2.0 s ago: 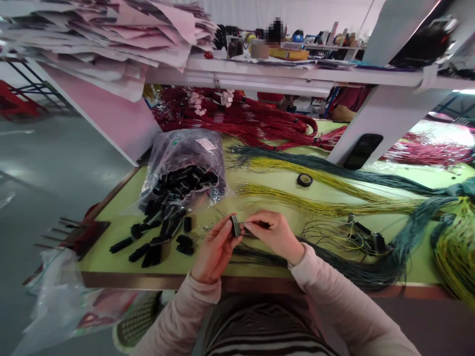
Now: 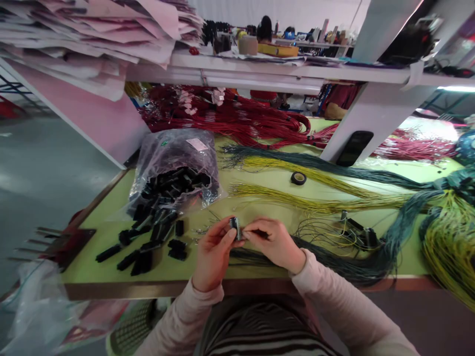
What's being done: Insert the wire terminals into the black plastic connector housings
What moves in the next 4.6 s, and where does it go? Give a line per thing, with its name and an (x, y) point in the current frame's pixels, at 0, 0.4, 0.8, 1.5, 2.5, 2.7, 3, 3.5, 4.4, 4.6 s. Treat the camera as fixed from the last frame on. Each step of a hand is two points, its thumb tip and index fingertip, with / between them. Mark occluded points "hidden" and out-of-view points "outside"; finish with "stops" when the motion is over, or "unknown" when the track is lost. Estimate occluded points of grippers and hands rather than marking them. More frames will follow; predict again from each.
black connector housing: (236, 228) (236, 226) (228, 223) (232, 220) (239, 220) (239, 219) (241, 220) (242, 222) (240, 222) (237, 219)
yellow wire: hidden hidden (245, 202) (244, 209) (252, 219) (251, 220) (250, 220) (248, 220) stops
left hand: (234, 231)/(231, 218) (237, 233)/(232, 220) (229, 223)/(227, 215) (232, 222)/(229, 214) (238, 222)/(237, 210) stops
right hand: (246, 233)/(242, 238) (246, 237)/(242, 242) (247, 206)/(246, 208) (242, 212)/(239, 213) (255, 221)/(260, 232) (254, 222)/(258, 232) (252, 223)/(254, 232) (252, 225)/(254, 232) (248, 225)/(247, 231) (249, 228)/(245, 229)

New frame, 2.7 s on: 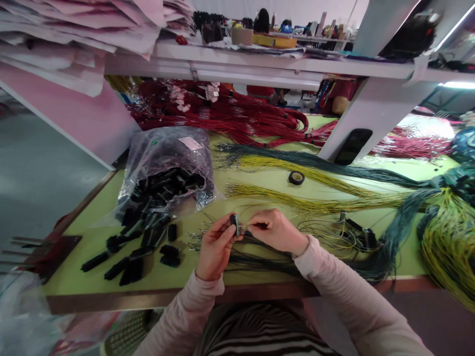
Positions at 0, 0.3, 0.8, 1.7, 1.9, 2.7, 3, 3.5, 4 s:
black connector housing: (169, 251) (169, 251) (169, 251) (169, 251) (169, 251) (167, 250) (158, 248) (185, 242) (196, 245)
dark green wire: hidden hidden hidden hidden hidden hidden (241, 229) (236, 228) (219, 223)
left hand: (235, 228)/(232, 215) (237, 229)/(233, 217) (237, 230)/(235, 218) (236, 232)/(232, 219) (235, 230)/(231, 217) (181, 246)/(179, 241) (148, 240)/(161, 238) (185, 242)/(189, 226) (199, 249)/(199, 232)
right hand: (251, 227)/(255, 238) (248, 228)/(250, 238) (249, 231)/(251, 238) (244, 231)/(243, 237) (245, 235)/(241, 235) (255, 243)/(254, 242) (240, 230)/(241, 233) (237, 231)/(235, 232) (224, 226)/(215, 226)

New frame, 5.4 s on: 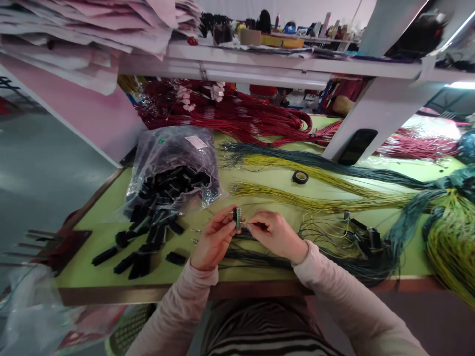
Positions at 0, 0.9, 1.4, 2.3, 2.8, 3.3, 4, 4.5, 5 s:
black connector housing: (237, 219) (236, 218) (234, 218) (235, 220) (237, 220) (222, 215) (232, 219) (232, 220) (235, 217)
dark green wire: (247, 222) (245, 223) (242, 224) (241, 225) (244, 226) (235, 226) (244, 227) (244, 227) hidden
yellow wire: hidden hidden hidden hidden hidden (254, 204) (247, 208) (247, 208) (248, 214)
left hand: (235, 223)/(235, 207) (236, 226)/(233, 208) (235, 225)/(231, 210) (237, 227)/(233, 211) (238, 228)/(233, 212) (224, 218)/(220, 208) (232, 221)/(230, 211) stops
right hand: (250, 225)/(251, 235) (247, 225)/(245, 234) (245, 226)/(241, 232) (244, 228)/(241, 233) (245, 229)/(242, 233) (253, 211)/(251, 217) (249, 211)/(246, 212) (248, 209)/(247, 213) (248, 216)/(248, 219)

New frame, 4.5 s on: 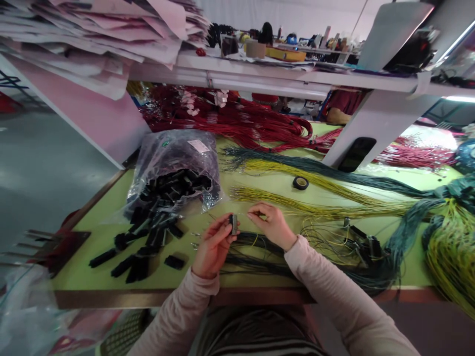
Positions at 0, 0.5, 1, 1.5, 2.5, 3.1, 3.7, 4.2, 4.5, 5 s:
black connector housing: (233, 224) (235, 222) (236, 222) (239, 222) (255, 212) hidden hidden hidden hidden hidden
black connector housing: (175, 262) (175, 262) (175, 262) (175, 262) (175, 262) hidden hidden (169, 260) (220, 253) (243, 249)
yellow wire: (248, 213) (248, 219) (247, 221) (245, 224) (264, 216) hidden hidden hidden hidden hidden
dark green wire: hidden hidden hidden hidden hidden hidden (252, 239) (216, 236) (240, 245) (254, 246)
left hand: (231, 226)/(231, 215) (235, 227)/(232, 214) (237, 228)/(233, 214) (241, 229)/(235, 216) (249, 231)/(245, 213) (252, 223)/(252, 219) (187, 253)/(189, 240) (182, 264)/(181, 252) (218, 258)/(221, 237) (243, 256)/(243, 239)
right hand: (248, 214)/(247, 218) (249, 221)/(248, 224) (247, 223)/(247, 228) (247, 225)/(244, 231) (264, 221)/(259, 214) (397, 251)/(425, 244) (255, 240)/(254, 244) (217, 241)/(210, 241) (240, 249)/(234, 251) (256, 246)/(252, 251)

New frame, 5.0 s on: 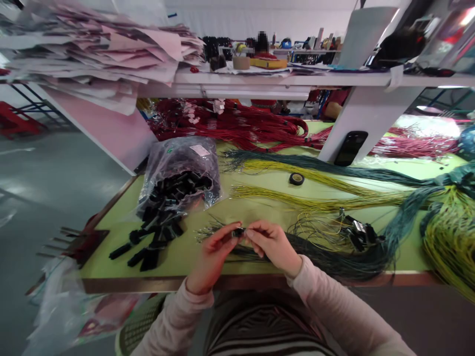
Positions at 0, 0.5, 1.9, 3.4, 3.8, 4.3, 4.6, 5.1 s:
black connector housing: (237, 233) (240, 231) (236, 232) (236, 231) (222, 237) (223, 224) (219, 226) (226, 226)
dark green wire: (246, 231) (247, 233) (249, 238) (242, 236) (234, 244) hidden hidden hidden
left hand: (238, 241)/(238, 227) (245, 242)/(239, 221) (236, 238)/(233, 227) (236, 240)/(232, 228) (221, 242)/(218, 233) (222, 227)/(220, 221) (219, 230)/(216, 224) (225, 229)/(225, 223)
right hand: (248, 231)/(246, 237) (247, 234)/(246, 237) (251, 239)/(252, 248) (243, 239)/(241, 243) (241, 220)/(240, 222) (238, 218)/(238, 218) (239, 221)/(240, 222) (241, 222)/(242, 223)

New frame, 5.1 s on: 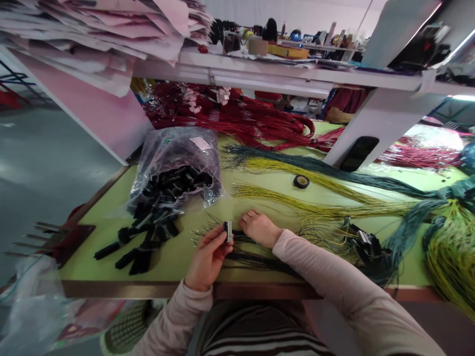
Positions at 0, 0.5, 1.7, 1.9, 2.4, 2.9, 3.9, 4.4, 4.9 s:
black connector housing: (229, 232) (238, 229) (249, 228) (249, 226) (248, 223) (248, 226) (339, 205) hidden hidden
black connector housing: hidden hidden hidden hidden hidden hidden hidden (193, 194) (183, 213)
yellow wire: (241, 221) (250, 227) (261, 232) (261, 231) (258, 226) (256, 226) (337, 218) hidden hidden
left hand: (227, 235)/(227, 228) (236, 232)/(237, 222) (248, 231)/(247, 218) (248, 230)/(246, 218) (250, 231)/(246, 217) (248, 230)/(244, 217) (203, 212)/(203, 210) (198, 202)/(195, 186) (187, 210)/(187, 204)
right hand: (243, 225)/(243, 227) (251, 228)/(246, 229) (264, 228)/(265, 237) (264, 227)/(264, 235) (261, 227)/(257, 231) (259, 227)/(254, 230) (336, 223)/(339, 217) (353, 235)/(352, 229) (233, 240)/(235, 239)

